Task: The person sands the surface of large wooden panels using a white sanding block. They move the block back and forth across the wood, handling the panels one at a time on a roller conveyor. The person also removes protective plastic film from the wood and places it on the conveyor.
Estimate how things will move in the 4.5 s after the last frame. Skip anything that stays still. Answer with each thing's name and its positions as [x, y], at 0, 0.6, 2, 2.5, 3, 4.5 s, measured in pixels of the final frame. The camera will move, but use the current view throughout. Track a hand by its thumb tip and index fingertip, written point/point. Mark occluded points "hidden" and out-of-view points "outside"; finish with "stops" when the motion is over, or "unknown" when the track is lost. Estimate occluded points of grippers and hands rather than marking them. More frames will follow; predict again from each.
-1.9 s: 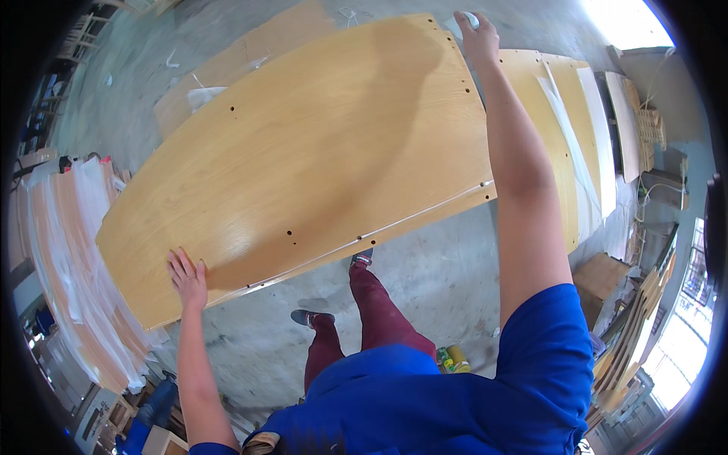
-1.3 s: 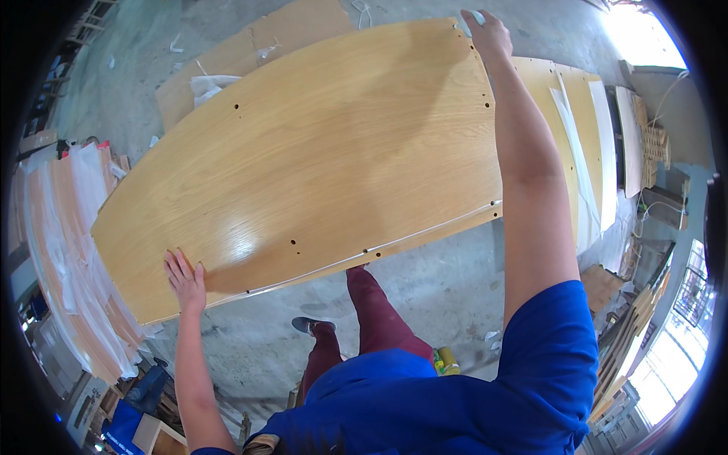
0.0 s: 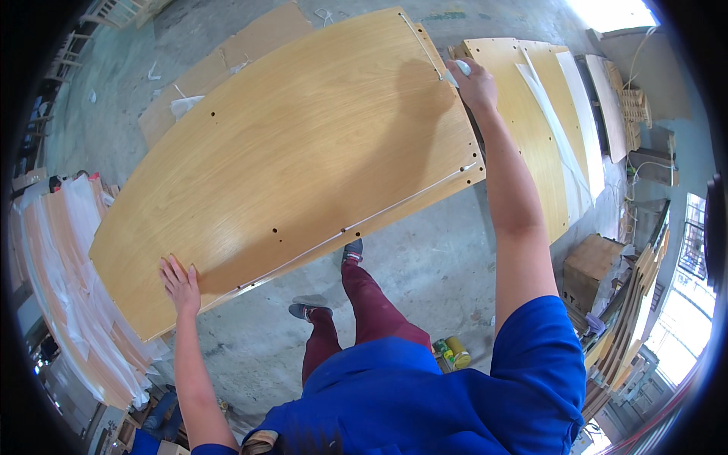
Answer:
small white glue pouch: [458, 69] [474, 97] [437, 126] [230, 96] [231, 96] [296, 217]
right hand: [446, 61]/[456, 62] [463, 89]/[470, 93] [451, 109]/[430, 108] [213, 92]/[229, 84] [213, 94]/[234, 85] [280, 215]/[294, 207]

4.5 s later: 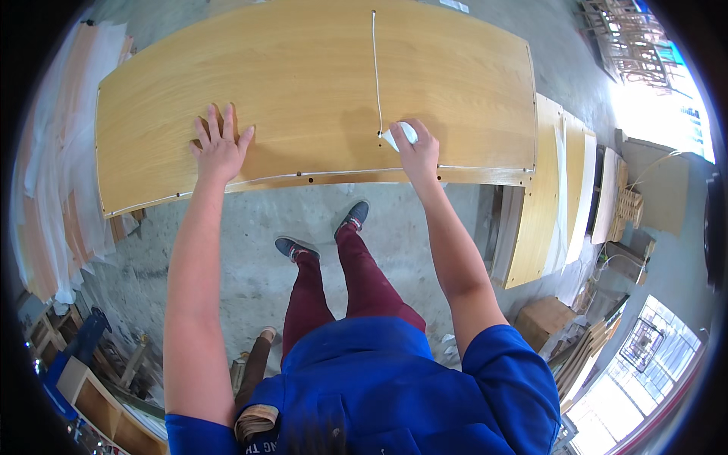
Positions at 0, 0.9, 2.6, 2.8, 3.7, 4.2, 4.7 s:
small white glue pouch: [400, 135] [399, 159] [106, 263] [82, 257] [43, 166] hidden hidden
white protective film sheet: hidden hidden hidden hidden hidden [36, 150] [46, 108]
right hand: [392, 124]/[399, 128] [389, 153]/[398, 152] [99, 238]/[99, 278] [75, 233]/[76, 270] [43, 146]/[36, 169] unknown

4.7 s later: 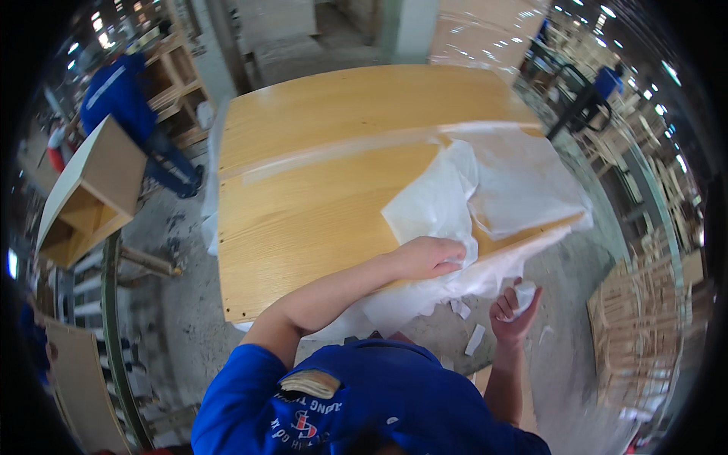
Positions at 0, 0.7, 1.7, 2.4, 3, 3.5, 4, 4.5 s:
small white glue pouch: [522, 299] [548, 297] [581, 278] [578, 252] [551, 230] [440, 224] [184, 330] [147, 418]
white protective film sheet: [478, 191] [476, 174] [489, 151] [418, 181] [405, 197] [198, 335] outside outside
left hand: [443, 253]/[445, 245] [464, 205]/[459, 197] [519, 129]/[521, 130] [286, 230]/[271, 211] [431, 233]/[413, 200] [228, 377]/[205, 371] outside outside
right hand: [537, 286]/[516, 278] [564, 290]/[552, 280] [589, 276]/[584, 265] [585, 245]/[578, 237] [563, 218]/[552, 215] [448, 203]/[426, 214] [165, 313]/[169, 344] [128, 411]/[147, 432]

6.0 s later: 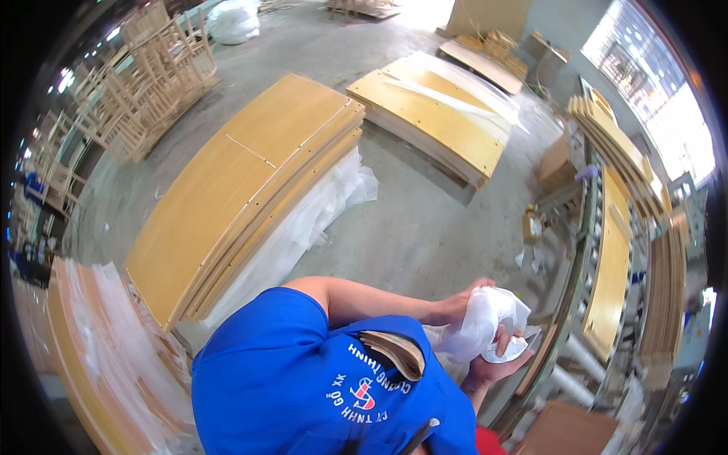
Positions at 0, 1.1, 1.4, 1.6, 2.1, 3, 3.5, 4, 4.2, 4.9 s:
small white glue pouch: [511, 348] [579, 242] [589, 216] [598, 201] [604, 187] [585, 172] [581, 175] [577, 180] [577, 180] [572, 185]
white protective film sheet: [478, 323] [560, 184] [552, 146] [542, 133] [555, 132] hidden hidden hidden hidden hidden
cardboard box of film scraps: [557, 165] [557, 165] [557, 165] [557, 165] [557, 165] [560, 162] [541, 164] [549, 163] [555, 158] [561, 157]
left hand: [490, 308]/[500, 294] [556, 179]/[558, 176] [550, 140]/[550, 143] [538, 125]/[541, 130] [558, 137]/[556, 131] [557, 163]/[558, 167] [539, 116]/[539, 112] [543, 184]/[544, 186] [549, 171]/[549, 173] [538, 178]/[539, 177]
right hand: [533, 349]/[519, 333] [599, 236]/[594, 219] [607, 214]/[603, 200] [614, 198]/[609, 184] [613, 195]/[611, 181] [582, 192]/[579, 179] [579, 194]/[575, 182] [574, 196]/[569, 187] [573, 194]/[570, 186] [566, 201]/[564, 193]

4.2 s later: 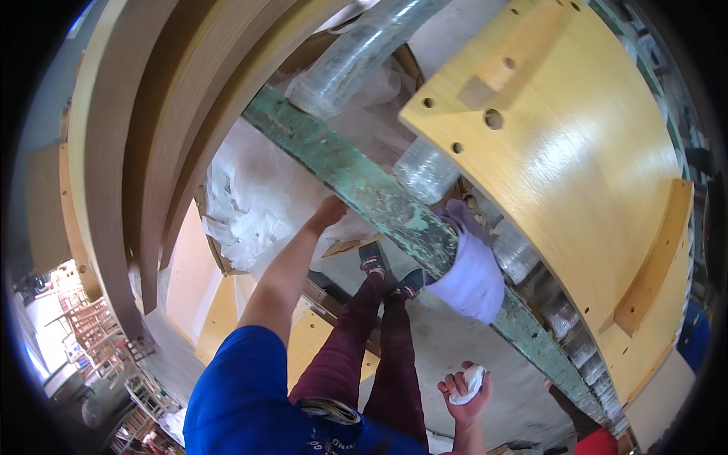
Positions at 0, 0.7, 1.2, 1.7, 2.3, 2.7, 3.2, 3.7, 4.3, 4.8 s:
small white glue pouch: [469, 384] [473, 384] [450, 366] [447, 373] [419, 358] [595, 151] [564, 111] stops
cardboard box of film scraps: [305, 176] [311, 193] [311, 193] [311, 193] [311, 193] [311, 193] [268, 221] [211, 215] [303, 189] [287, 196]
left hand: [350, 211]/[352, 200] [363, 225]/[356, 207] [282, 179]/[261, 164] [282, 230]/[277, 224] [387, 375]/[398, 332] [308, 286]/[320, 285] [290, 253]/[304, 261] [248, 234]/[258, 237] [265, 239]/[273, 244] [220, 242]/[230, 241]
right hand: [491, 370]/[466, 365] [493, 376]/[473, 370] [472, 357]/[450, 354] [471, 358]/[450, 354] [445, 355]/[418, 336] [614, 272]/[595, 227] [435, 198]/[444, 181] [442, 191]/[453, 173] [422, 191]/[432, 171] [312, 286]/[317, 292]

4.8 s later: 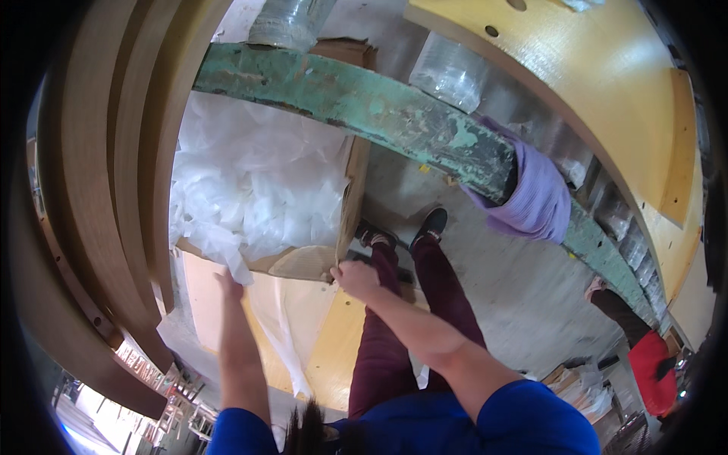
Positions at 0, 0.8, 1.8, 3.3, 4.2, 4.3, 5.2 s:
cardboard box of film scraps: [267, 182] [263, 199] [272, 207] [288, 192] [295, 98] stops
left hand: [216, 260]/[227, 253] [288, 297]/[295, 298] [211, 315]/[217, 312] [295, 259]/[293, 249] [347, 225]/[344, 211] [393, 293]/[396, 282] [337, 354]/[331, 340]
right hand: [330, 266]/[337, 271] [360, 201]/[365, 200] [345, 239]/[347, 240] [389, 215]/[397, 216] [428, 238]/[431, 238] [476, 288]/[476, 291] unknown

